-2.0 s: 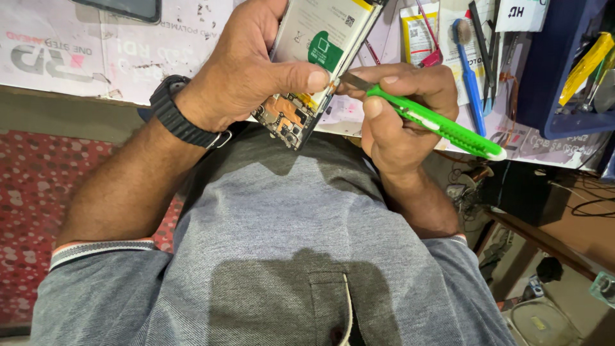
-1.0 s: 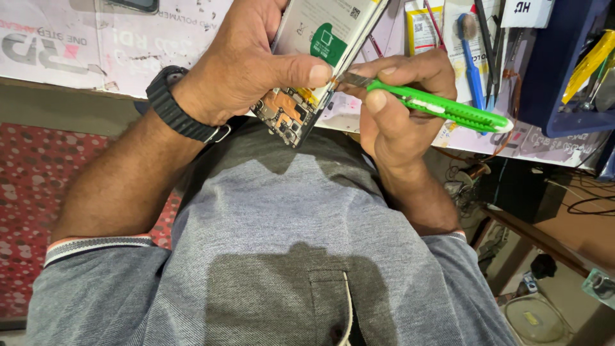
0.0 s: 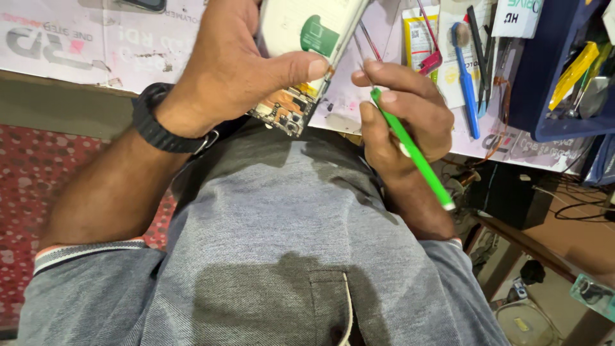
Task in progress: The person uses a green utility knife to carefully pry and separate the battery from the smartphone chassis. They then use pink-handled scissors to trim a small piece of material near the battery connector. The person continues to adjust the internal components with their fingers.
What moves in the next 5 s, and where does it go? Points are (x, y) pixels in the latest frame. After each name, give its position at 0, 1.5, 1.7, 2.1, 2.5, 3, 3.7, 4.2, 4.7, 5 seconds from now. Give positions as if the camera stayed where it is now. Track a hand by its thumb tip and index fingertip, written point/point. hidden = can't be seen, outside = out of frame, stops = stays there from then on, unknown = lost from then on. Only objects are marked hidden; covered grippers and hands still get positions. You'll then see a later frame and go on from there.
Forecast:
opened smartphone with exposed battery: (309, 37) (318, 26) (318, 27) (322, 28) (323, 27) (326, 27) (328, 29) (324, 30) stops
green utility knife: (408, 142) hidden hidden hidden (372, 81) stops
left hand: (323, 67)/(317, 18) (314, 57)/outside (318, 57)/outside (323, 55)/outside (326, 55)/outside (326, 55)/outside (322, 57)/outside (319, 55)/outside (315, 58)/(308, 4) (312, 59)/(304, 8)
right hand: (359, 101)/(384, 92) (340, 69)/(348, 56) (346, 64)/(350, 59) (351, 62)/(355, 67) (349, 66)/(357, 67) (348, 68)/(355, 63) (345, 67)/(351, 68) (344, 68)/(349, 73) (345, 72)/(351, 79) (345, 76)/(349, 81)

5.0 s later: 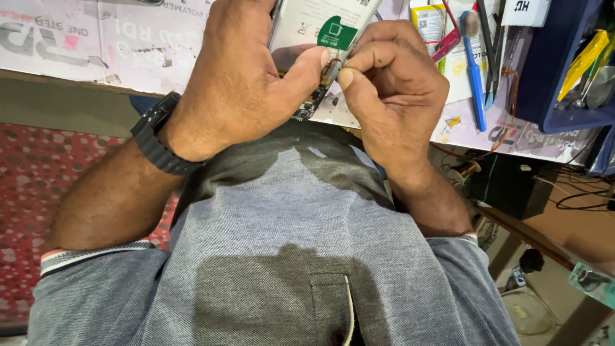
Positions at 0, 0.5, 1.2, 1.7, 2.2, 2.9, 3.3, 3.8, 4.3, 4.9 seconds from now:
opened smartphone with exposed battery: (320, 26) (320, 27) (318, 28) (317, 29) (318, 36) (316, 38) (313, 31) (313, 28) (310, 27) (304, 22)
left hand: (308, 56)/(299, 1) (305, 56)/(294, 3) (317, 49)/(304, 17) (312, 50)/(307, 20) (319, 56)/(304, 48) (309, 61)/(306, 44) (307, 56)/(290, 49) (326, 58)/(310, 20) (322, 59)/(310, 20) (323, 43)/(314, 25)
right hand: (344, 73)/(348, 78) (345, 75)/(347, 78) (345, 78)/(349, 76) (343, 83)/(348, 86) (349, 86)/(355, 84) (349, 93)/(352, 82) (355, 99)/(355, 74) (357, 102)/(355, 74) (356, 90)/(352, 73) (355, 97)/(359, 58)

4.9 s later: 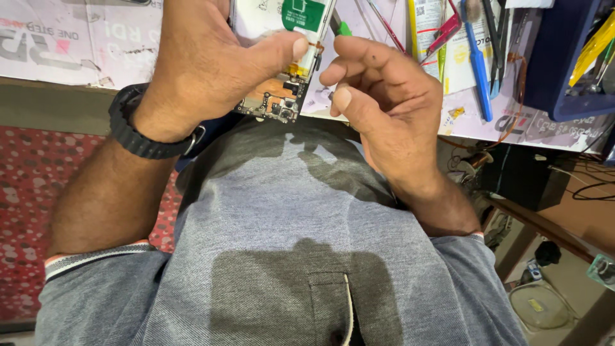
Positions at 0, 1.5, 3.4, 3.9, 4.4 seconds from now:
opened smartphone with exposed battery: (282, 17) (320, 51) (315, 52) (323, 53) (325, 53)
left hand: (303, 39)/(293, 21) (193, 70)/(231, 46) unknown
right hand: (341, 93)/(343, 52) (371, 81)/(389, 5) (337, 106)/(359, 55) (340, 112)/(362, 64) (323, 92)/(328, 74)

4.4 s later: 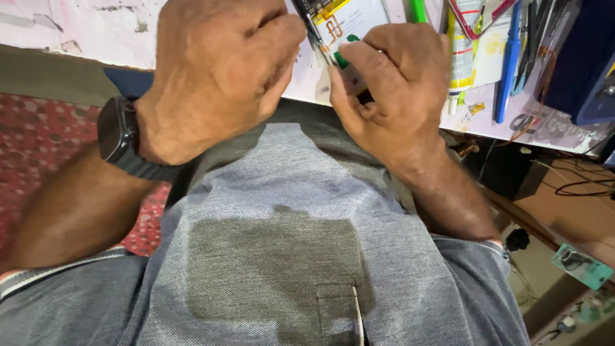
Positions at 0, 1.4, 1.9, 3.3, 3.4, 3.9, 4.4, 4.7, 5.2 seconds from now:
left hand: (278, 55)/(284, 42) (312, 47)/(310, 14) (320, 40)/outside (313, 37)/outside (312, 37)/outside (313, 36)/outside (314, 35)/outside (311, 39)/outside (306, 37)/outside
right hand: (340, 74)/(351, 54) (332, 65)/(343, 49) (326, 62)/(341, 49) (323, 68)/(331, 51) (324, 68)/(331, 48) (325, 68)/(330, 48) (326, 74)/(335, 49) (322, 71)/(331, 51) (323, 66)/(331, 53)

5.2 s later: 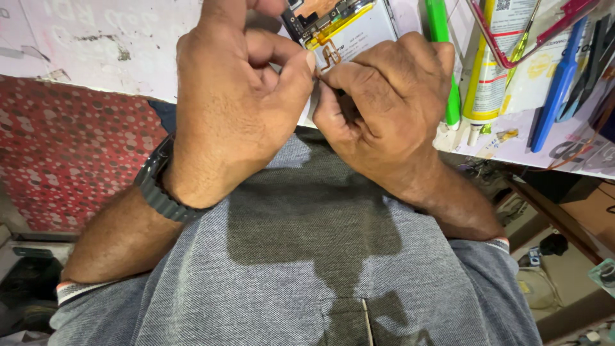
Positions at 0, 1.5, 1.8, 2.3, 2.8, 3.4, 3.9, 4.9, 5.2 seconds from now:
opened smartphone with exposed battery: (350, 40) (354, 38) (358, 35) (361, 34) (356, 38) (359, 32) (357, 31) (350, 34) (345, 33)
left hand: (301, 55)/(278, 3) (309, 62)/(291, 15) (312, 97)/(325, 77) (309, 87)/(321, 71) (316, 80)/(324, 66) (313, 79)/(314, 68) (318, 79)/(318, 68) (307, 80)/(318, 63) (306, 81)/(318, 61)
right hand: (324, 85)/(331, 76) (343, 97)/(356, 75) (344, 96)/(355, 70) (350, 97)/(359, 72) (345, 100)/(354, 73) (347, 91)/(358, 67) (355, 91)/(365, 75) (347, 63)/(356, 36) (350, 61)/(356, 33)

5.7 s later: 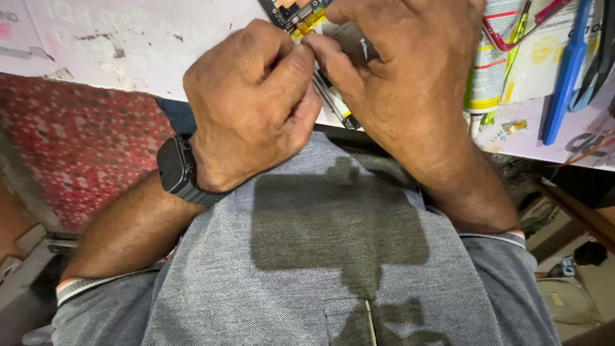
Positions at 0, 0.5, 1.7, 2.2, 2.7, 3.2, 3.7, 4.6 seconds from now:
left hand: (304, 75)/(309, 59) (304, 76)/(309, 57) (296, 71)/(297, 57) (299, 70)/(297, 61) (297, 74)/(295, 65) (297, 75)/(295, 66) (290, 74)/(295, 61) (298, 84)/(298, 60)
right hand: (337, 53)/(339, 28) (337, 54)/(343, 25) (338, 54)/(343, 26) (337, 57)/(345, 29) (340, 65)/(348, 34) (341, 62)/(348, 35) stops

